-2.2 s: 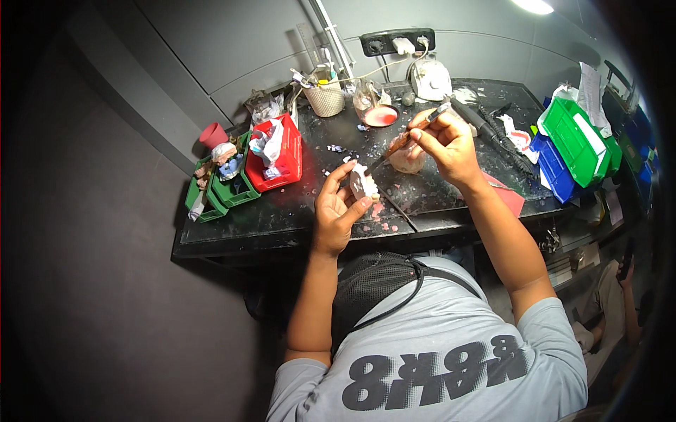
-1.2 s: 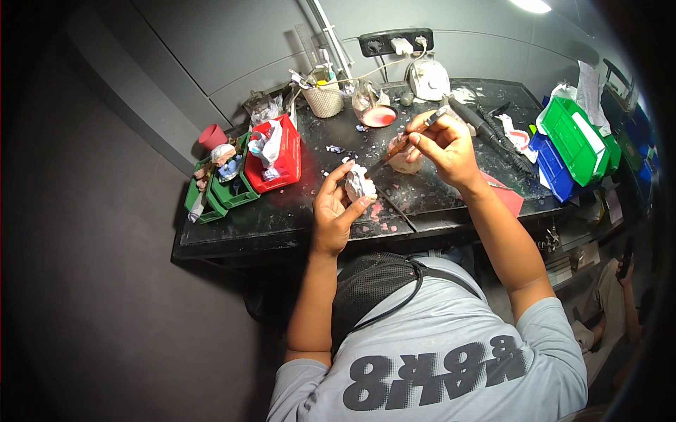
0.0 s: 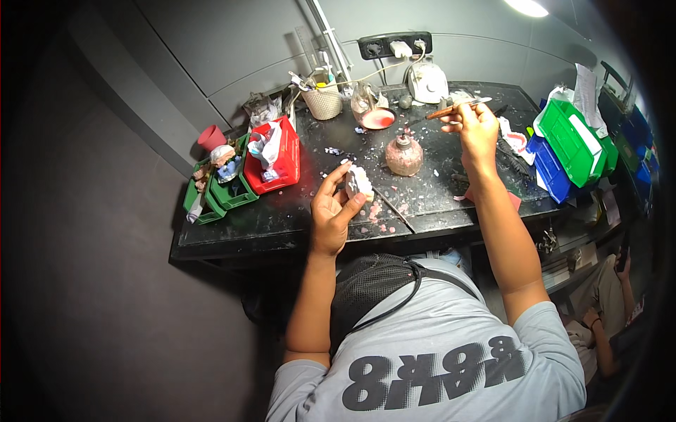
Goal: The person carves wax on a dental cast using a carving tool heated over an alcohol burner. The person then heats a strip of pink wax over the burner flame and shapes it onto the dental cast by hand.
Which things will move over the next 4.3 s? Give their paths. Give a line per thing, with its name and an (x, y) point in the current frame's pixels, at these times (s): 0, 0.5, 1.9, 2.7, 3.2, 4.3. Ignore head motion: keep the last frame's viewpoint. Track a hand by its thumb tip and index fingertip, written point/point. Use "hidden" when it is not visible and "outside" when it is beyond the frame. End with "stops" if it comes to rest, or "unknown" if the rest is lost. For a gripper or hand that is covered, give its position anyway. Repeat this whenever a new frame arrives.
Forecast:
wooden-handled wax carving knife: (447, 112) (411, 135) (408, 143) (405, 142) (413, 137) (444, 110)
right hand: (458, 98)/(454, 100) (421, 121)/(420, 116) (415, 137)/(412, 128) (412, 134)/(410, 127) (423, 126)/(420, 119) (454, 97)/(451, 97)

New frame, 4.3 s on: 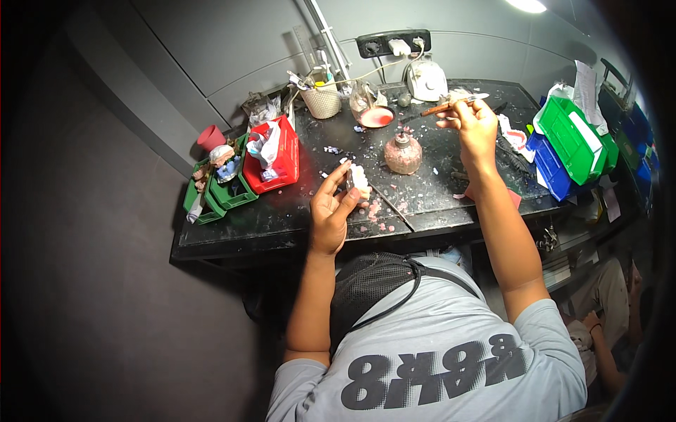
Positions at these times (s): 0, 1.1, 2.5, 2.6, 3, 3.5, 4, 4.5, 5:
wooden-handled wax carving knife: (443, 108) (444, 110) (400, 142) (399, 146) (399, 145) (399, 146) (429, 107) (443, 103) (406, 134)
right hand: (453, 95)/(450, 95) (457, 96)/(452, 98) (410, 132)/(407, 125) (409, 137)/(405, 130) (409, 134)/(406, 128) (409, 136)/(405, 129) (437, 100)/(435, 95) (456, 93)/(451, 92) (420, 116)/(414, 117)

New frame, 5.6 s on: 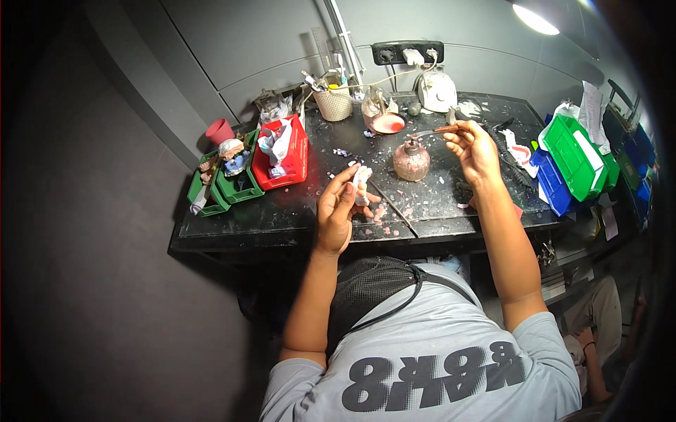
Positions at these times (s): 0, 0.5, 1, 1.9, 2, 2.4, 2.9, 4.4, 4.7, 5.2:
wooden-handled wax carving knife: (446, 130) (444, 130) (446, 130) (445, 130) (445, 130) (432, 135) (413, 145) (451, 126) (430, 136) (415, 142)
left hand: (352, 183)/(360, 165) (350, 182)/(357, 160) (370, 203)/(360, 160) (319, 184)/(359, 164) (318, 183)/(360, 164) (362, 188)/(359, 162) (377, 197)/(367, 166) (369, 189)/(361, 166) (372, 192)/(364, 168) (373, 194)/(366, 168)
right hand: (462, 119)/(454, 122) (460, 118)/(452, 122) (461, 119)/(454, 122) (462, 119)/(454, 122) (462, 119)/(454, 122) (446, 120)/(441, 123) (426, 130)/(422, 131) (467, 114)/(461, 117) (446, 121)/(441, 122) (426, 133)/(423, 129)

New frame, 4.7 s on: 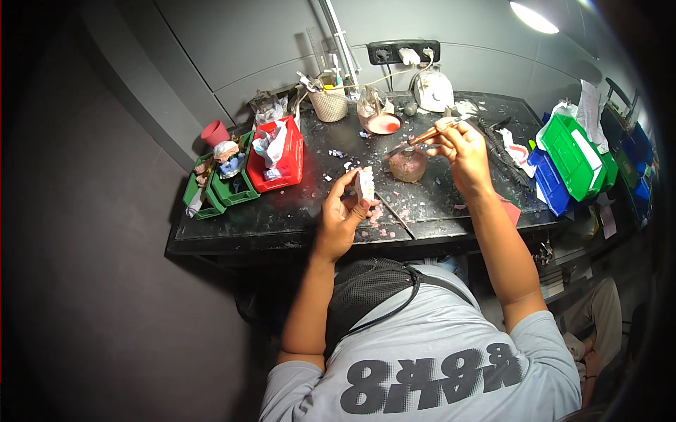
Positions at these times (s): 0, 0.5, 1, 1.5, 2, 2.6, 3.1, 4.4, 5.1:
wooden-handled wax carving knife: (426, 136) (411, 142) (412, 146) (411, 148) (408, 155) (410, 147) (409, 148) (447, 125) (426, 144)
right hand: (442, 121)/(437, 122) (422, 133)/(418, 130) (424, 135)/(422, 130) (422, 138)/(420, 132) (420, 143)/(417, 136) (422, 138)/(419, 133) (425, 137)/(419, 131) (456, 117)/(457, 114) (437, 135)/(436, 130)

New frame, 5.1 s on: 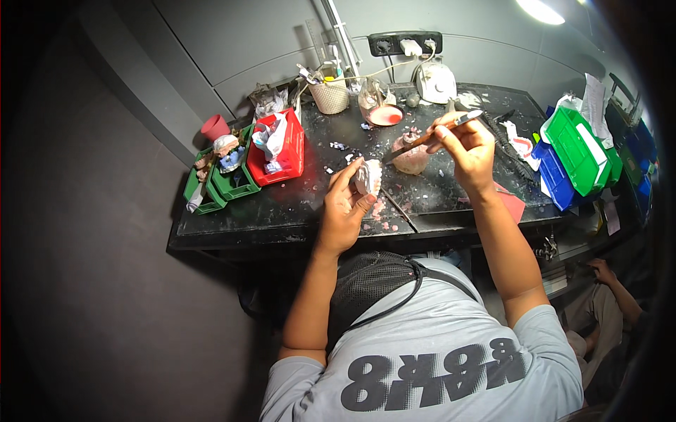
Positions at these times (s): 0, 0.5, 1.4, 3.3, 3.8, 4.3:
white dental cast with pink wax: (369, 178) (369, 179) (368, 178) (323, 184) (325, 182) (331, 178)
wooden-handled wax carving knife: (429, 136) (422, 144) (419, 148) (451, 121) stops
left hand: (377, 191)/(360, 157) (376, 193)/(362, 159) (376, 191)/(360, 158) (310, 182)/(333, 171) (311, 179)/(334, 167) (316, 176)/(337, 160)
right hand: (440, 127)/(439, 122) (430, 139)/(428, 132) (429, 138)/(426, 132) (464, 110)/(462, 110) stops

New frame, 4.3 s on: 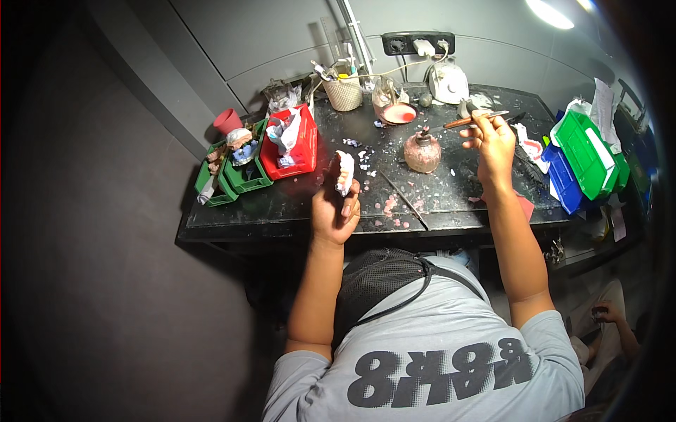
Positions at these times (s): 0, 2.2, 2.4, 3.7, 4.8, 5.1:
white dental cast with pink wax: (344, 173) (366, 166) (366, 166) (369, 172) stops
wooden-handled wax carving knife: (462, 122) (464, 120) (464, 120) (423, 148) stops
left hand: (329, 171)/(351, 156) (345, 169)/(362, 154) (347, 169)/(363, 152) (350, 169)/(369, 161) stops
right hand: (476, 110)/(474, 111) (478, 110)/(475, 111) (477, 110)/(475, 111) (434, 140)/(429, 131) (429, 141)/(425, 136) (432, 141)/(428, 137)

